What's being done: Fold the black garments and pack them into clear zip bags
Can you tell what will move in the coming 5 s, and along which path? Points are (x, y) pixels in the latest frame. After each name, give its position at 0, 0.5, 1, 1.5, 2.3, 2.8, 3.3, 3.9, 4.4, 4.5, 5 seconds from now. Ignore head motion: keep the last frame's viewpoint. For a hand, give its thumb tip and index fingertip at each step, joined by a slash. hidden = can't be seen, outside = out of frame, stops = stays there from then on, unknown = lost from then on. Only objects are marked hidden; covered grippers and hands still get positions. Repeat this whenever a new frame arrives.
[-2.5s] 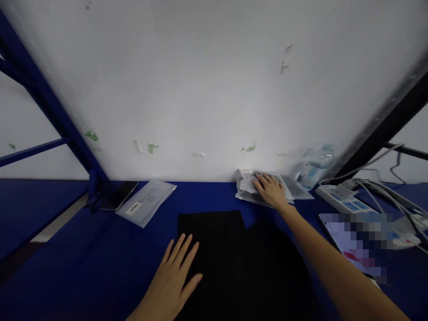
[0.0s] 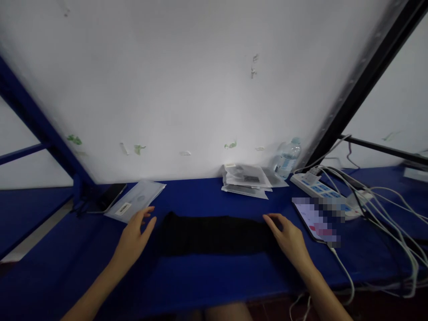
black garment: (215, 235) (219, 234) (199, 237) (202, 236) (202, 231) (205, 238) (230, 251) (221, 277) (207, 265) (205, 263) (209, 258)
clear zip bag with barcode label: (136, 200) (136, 200) (136, 200) (136, 200) (136, 200) (136, 200) (137, 199) (188, 229) (194, 229) (194, 225) (196, 222)
left hand: (156, 216)/(157, 206) (174, 256)/(179, 231) (181, 260)/(181, 233) (168, 270)/(175, 243) (187, 281)/(197, 255) (144, 226)/(147, 220) (151, 203)/(148, 207) (196, 244)/(194, 248) (197, 239)/(197, 246) (194, 234)/(193, 243) (199, 247)/(200, 254)
right hand: (264, 215)/(265, 217) (264, 221)/(270, 229) (212, 224)/(215, 228) (227, 225)/(233, 222) (187, 262)/(185, 237) (204, 268)/(193, 244) (242, 240)/(242, 233) (223, 268)/(228, 264) (212, 249)/(208, 239) (212, 249)/(207, 238) (209, 233)/(207, 235)

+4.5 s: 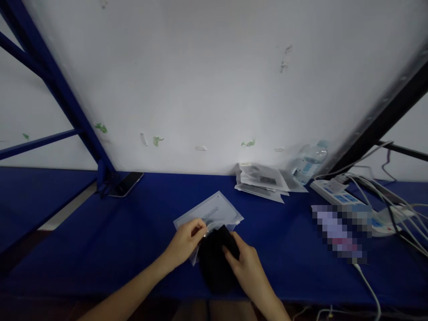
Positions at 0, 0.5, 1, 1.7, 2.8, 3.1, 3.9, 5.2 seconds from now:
black garment: (217, 257) (220, 253) (222, 248) (214, 225) (212, 219) (213, 216) (211, 218) (216, 215)
left hand: (207, 227)/(206, 236) (212, 241)/(212, 248) (211, 238)/(212, 246) (209, 242)/(219, 229) (199, 238)/(214, 228) (195, 235)/(214, 223) (240, 236)/(246, 234) (206, 222)/(214, 206)
right hand: (225, 245)/(219, 233) (223, 228)/(220, 230) (222, 248)/(226, 236) (232, 239)/(225, 233) (243, 227)/(243, 228) (243, 228)/(243, 228) (246, 227)/(245, 226) (231, 210)/(241, 221)

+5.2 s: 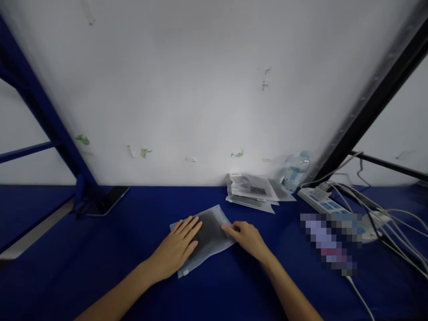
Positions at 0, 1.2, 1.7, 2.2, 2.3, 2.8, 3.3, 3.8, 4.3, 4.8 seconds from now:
black garment: (206, 232) (210, 192) (213, 194) stops
clear zip bag with barcode label: (203, 236) (209, 193) (213, 194) stops
left hand: (196, 241)/(204, 222) (187, 220)/(187, 207) (188, 226)/(190, 213) (176, 231)/(182, 216) stops
right hand: (222, 225)/(233, 236) (224, 193)/(227, 196) (239, 203)/(239, 201) (236, 213)/(236, 219) stops

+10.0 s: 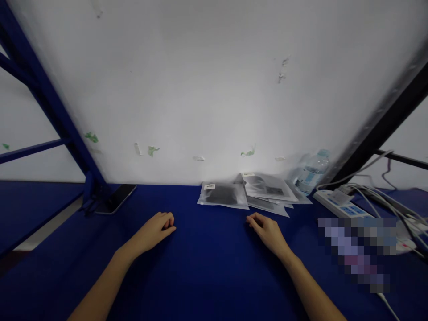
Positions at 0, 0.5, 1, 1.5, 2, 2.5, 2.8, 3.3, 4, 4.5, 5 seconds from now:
black garment: (222, 194) (222, 194) (222, 194) (222, 194) (222, 194) (222, 194) (222, 194) (222, 194) (222, 194) (222, 193) (216, 242)
clear zip bag with barcode label: (222, 194) (222, 194) (222, 194) (222, 194) (222, 194) (222, 194) (222, 194) (222, 194) (222, 194) (222, 194) (214, 242)
left hand: (175, 227)/(171, 229) (175, 227)/(171, 229) (175, 227)/(171, 228) (175, 227)/(171, 228) (174, 227)/(171, 229) (175, 227)/(171, 228) (175, 227)/(171, 228) (175, 227)/(171, 229) (176, 229)/(172, 230) (180, 227)/(174, 229) (206, 262)/(201, 275)
right hand: (247, 217)/(247, 223) (247, 217)/(247, 223) (247, 216)/(248, 223) (247, 217)/(248, 223) (246, 216)/(247, 223) (247, 216)/(247, 223) (247, 216)/(247, 223) (247, 217)/(247, 223) (241, 212)/(241, 214) (216, 199)/(216, 199) (215, 262)/(211, 276)

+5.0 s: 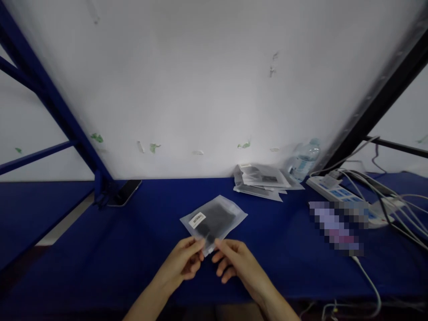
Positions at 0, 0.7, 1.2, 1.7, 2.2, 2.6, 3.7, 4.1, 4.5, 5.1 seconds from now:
black garment: (215, 223) (213, 235) (216, 236) (208, 251) (212, 255) (207, 250) (214, 234) (219, 229) (223, 255) (218, 250)
clear zip bag with barcode label: (214, 223) (213, 236) (213, 232) (207, 228) (194, 203) (187, 188) stops
left hand: (207, 238)/(204, 249) (199, 259)/(194, 274) (199, 257)/(192, 273) (186, 225)/(189, 228) unknown
right hand: (215, 237)/(213, 249) (243, 226)/(246, 237) (221, 256)/(210, 240) (223, 262)/(209, 248) (211, 288)/(213, 259) (215, 259)/(211, 249) (258, 214)/(255, 204) (268, 234)/(261, 231) (276, 267)/(268, 259) (237, 200)/(235, 193)

